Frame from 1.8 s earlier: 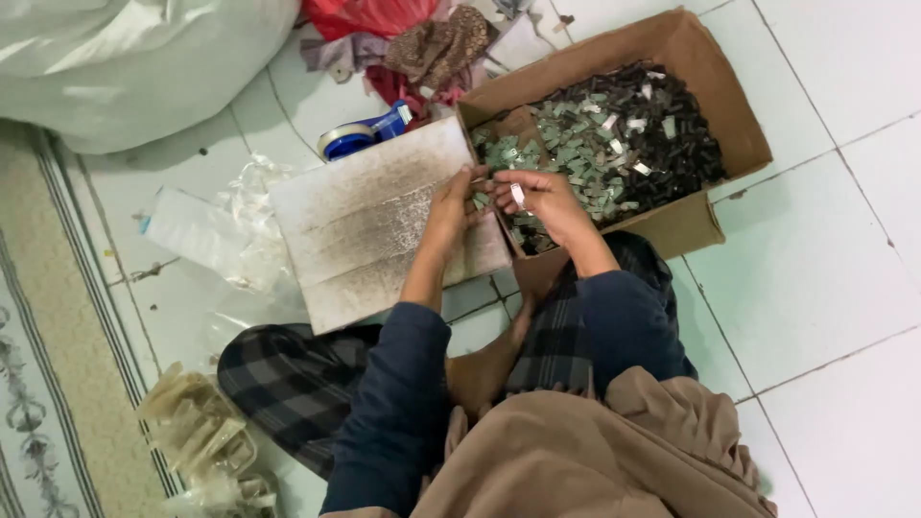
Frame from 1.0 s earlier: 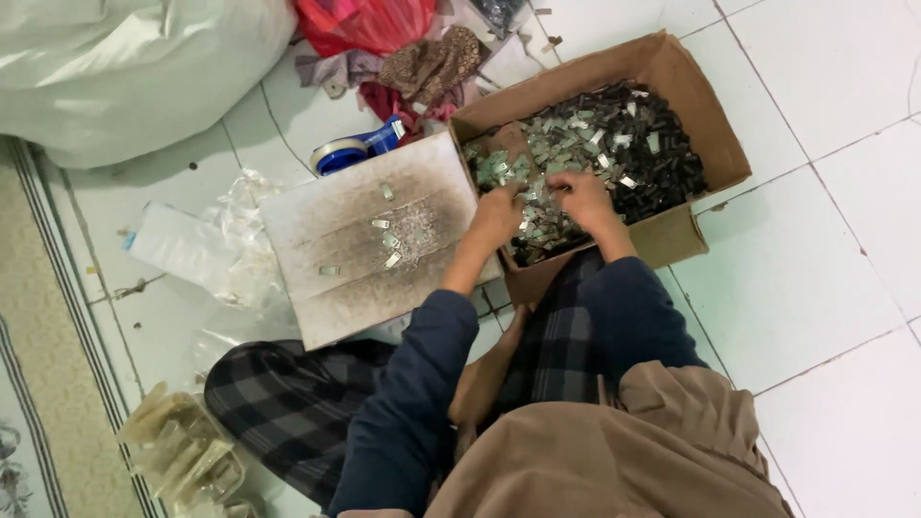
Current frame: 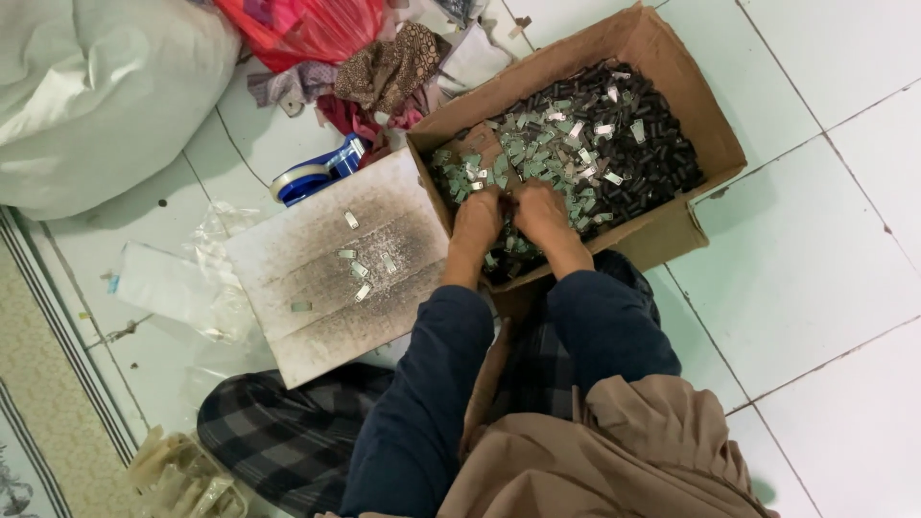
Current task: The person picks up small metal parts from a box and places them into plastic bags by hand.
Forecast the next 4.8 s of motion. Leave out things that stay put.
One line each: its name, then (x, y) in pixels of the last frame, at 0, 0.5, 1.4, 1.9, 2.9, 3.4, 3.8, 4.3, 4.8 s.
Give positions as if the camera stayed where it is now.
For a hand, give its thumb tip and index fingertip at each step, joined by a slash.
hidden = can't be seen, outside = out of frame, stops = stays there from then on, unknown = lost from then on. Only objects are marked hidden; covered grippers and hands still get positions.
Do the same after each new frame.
second handful of small metal plates: (508, 206) (507, 181) (404, 253) (344, 283) stops
left hand: (491, 208)/(498, 202) (499, 180)/(495, 154) (395, 258)/(395, 238) (426, 232)/(432, 206) (493, 206)/(493, 197) (500, 182)/(500, 174) (505, 187)/(503, 174) (499, 188)/(502, 173) (505, 181)/(503, 171)
right hand: (518, 211)/(520, 197) (519, 179)/(521, 175) (412, 253)/(413, 245) (474, 187)/(466, 180) (514, 202)/(514, 195) (521, 181)/(517, 174) (520, 178)/(516, 173) (518, 180)/(513, 174) (515, 184)/(508, 177)

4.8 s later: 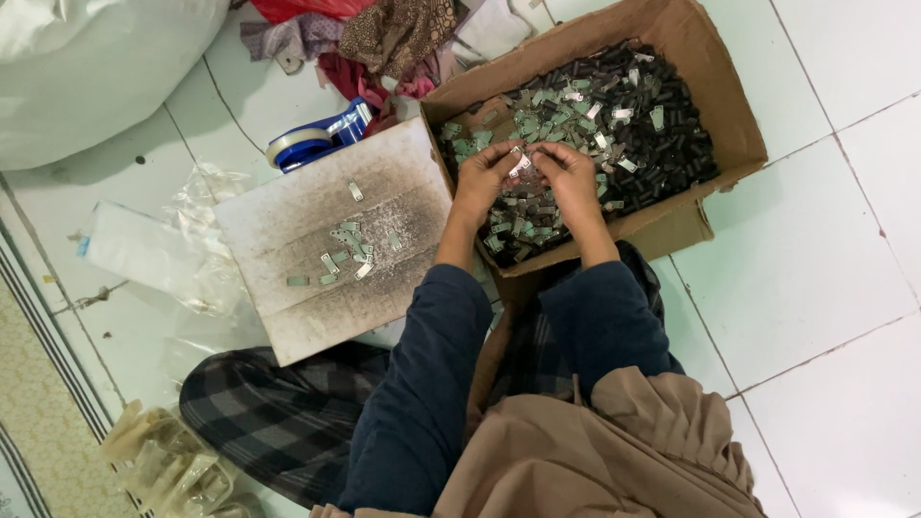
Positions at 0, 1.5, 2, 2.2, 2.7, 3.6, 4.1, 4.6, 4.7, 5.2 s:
third handful of small metal plates: (521, 163) (344, 260) (344, 260) (344, 260) (344, 260) (344, 260) (344, 260) (344, 260) (344, 260) hidden
fourth handful of small metal plates: hidden hidden hidden hidden hidden hidden hidden (551, 182) (558, 183) (356, 268)
left hand: (520, 152)/(519, 141) (427, 220)/(432, 194) (520, 226)/(520, 214) (520, 221)/(521, 210) (510, 231)/(513, 212) (516, 199)/(517, 188) (520, 208)/(527, 189) (536, 203)/(543, 196) (545, 197)/(555, 180) (347, 291)/(338, 270)
right hand: (532, 155)/(526, 147) (483, 173)/(474, 166) (576, 171)/(579, 151) (580, 179)/(585, 160) (577, 181)/(586, 166) (560, 176)/(564, 170) (560, 180)/(565, 173) (562, 179)/(561, 173) (564, 175)/(562, 167) (377, 269)/(370, 257)

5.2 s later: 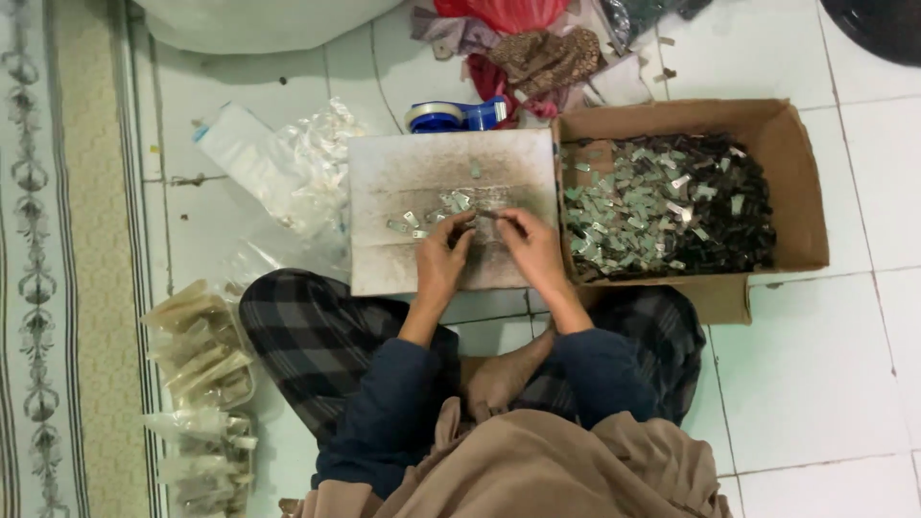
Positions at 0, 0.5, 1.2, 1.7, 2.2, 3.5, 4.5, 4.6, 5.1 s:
small clear plastic bag: hidden hidden (298, 239) (298, 239) (290, 247) (339, 317) (327, 317) (332, 315) (340, 256)
fourth handful of small metal plates: (485, 216) (428, 233) (428, 233) (428, 233) (428, 233) (428, 233) (428, 233) (428, 233) hidden
left hand: (472, 231)/(474, 211) (421, 238)/(406, 205) (284, 257)/(280, 249) (286, 252)/(292, 248) (282, 255)/(285, 253) (234, 260)/(243, 226) (317, 300)/(281, 246) (316, 301)/(292, 251) (277, 281)/(289, 253)
right hand: (498, 223)/(495, 212) (436, 206)/(438, 174) (299, 212)/(290, 211) (310, 217)/(311, 217) (261, 224)/(286, 221) (408, 319)/(406, 279) (345, 302)/(356, 288) (339, 309)/(354, 296) (399, 229)/(408, 216)

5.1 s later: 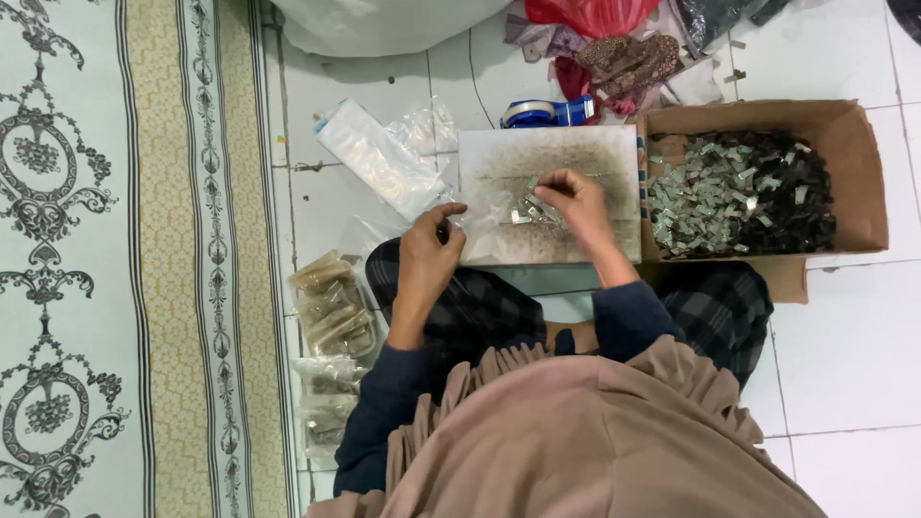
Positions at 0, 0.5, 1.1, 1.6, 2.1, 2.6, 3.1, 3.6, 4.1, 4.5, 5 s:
small clear plastic bag: (492, 214) (506, 199) (532, 205) (510, 197) (512, 195) (531, 187) (498, 189) (537, 196) (540, 182) (523, 176) (538, 182)
left hand: (456, 230)/(462, 208) (474, 183)/(480, 176) (515, 181)/(522, 158) (478, 175)/(489, 148) (487, 192)/(509, 175) (502, 184)/(516, 154) (469, 195)/(483, 155) (514, 199)/(525, 168) (509, 179)/(520, 146) (495, 179)/(505, 137) (513, 185)/(523, 151)
right hand: (533, 194)/(540, 184) (548, 202)/(554, 197) (546, 175)/(552, 164) (557, 164)/(556, 155) (550, 199)/(554, 194) (555, 159)/(555, 145) (518, 218)/(513, 210) (575, 184)/(572, 170) (569, 145)/(566, 136) (541, 210)/(536, 202) (575, 156)/(583, 143)

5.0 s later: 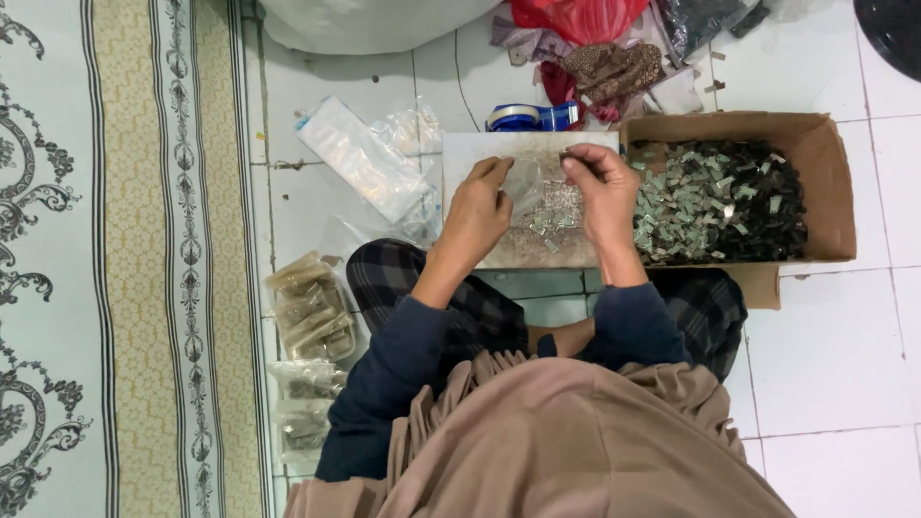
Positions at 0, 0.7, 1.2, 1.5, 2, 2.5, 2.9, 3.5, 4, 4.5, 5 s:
small clear plastic bag: (525, 187) (507, 169) (519, 182) (512, 178) (506, 174) (529, 179) (509, 172) (520, 187) (525, 180) (515, 183) (529, 180)
left hand: (501, 190)/(511, 156) (481, 174)/(486, 130) (499, 188)/(505, 150) (486, 177)/(491, 136) (484, 182)/(490, 142) (501, 186)/(508, 148) (480, 175)/(488, 131) (501, 195)/(508, 156) (499, 186)/(505, 144) (493, 189)/(500, 153) (503, 184)/(511, 145)
right hand: (562, 161)/(570, 148) (551, 226)/(543, 213) (564, 183)/(570, 165) (544, 138)/(536, 124) (520, 212)/(513, 206) (567, 166)/(571, 149) (546, 170)/(548, 148) (546, 217)/(550, 213) (553, 154)/(551, 133) (535, 229)/(535, 223) (535, 156)/(536, 136)

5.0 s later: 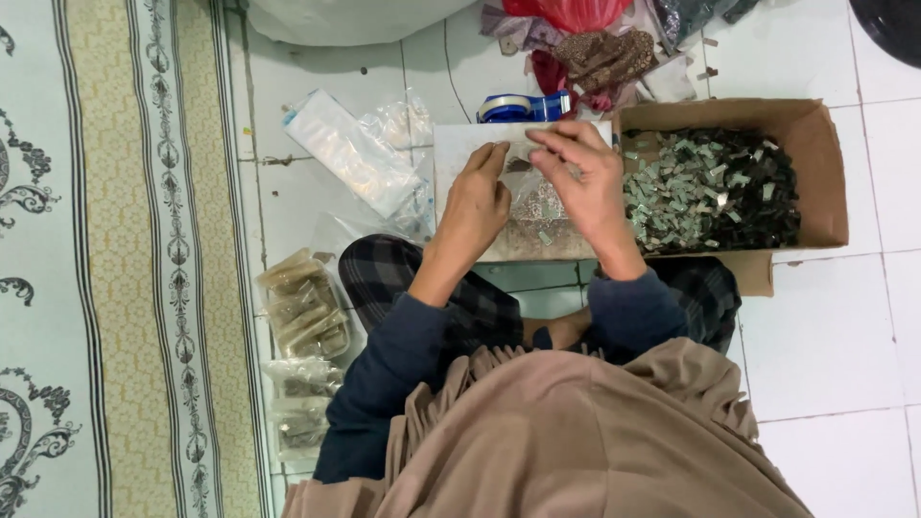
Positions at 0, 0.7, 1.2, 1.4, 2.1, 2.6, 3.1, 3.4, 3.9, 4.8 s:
small clear plastic bag: (524, 176) (516, 171) (524, 174) (527, 179) (516, 187) (518, 172) (513, 176) (514, 185) (511, 187) (496, 176)
left hand: (497, 180)/(506, 140) (493, 181)/(500, 140) (501, 186)/(509, 145) (505, 184)/(512, 144) (493, 197)/(503, 155) (493, 187)/(499, 142) (487, 193)/(496, 144) (489, 198)/(495, 157) (487, 200)/(492, 158) (478, 169)/(466, 130)
right hand: (530, 151)/(530, 131) (551, 229)/(554, 222) (570, 194)/(569, 186) (553, 168)/(550, 145) (499, 276)/(501, 278) (552, 229)/(554, 224) (543, 216)/(551, 211) (540, 215)/(551, 211) (546, 215)/(551, 212) (479, 200)/(480, 186)

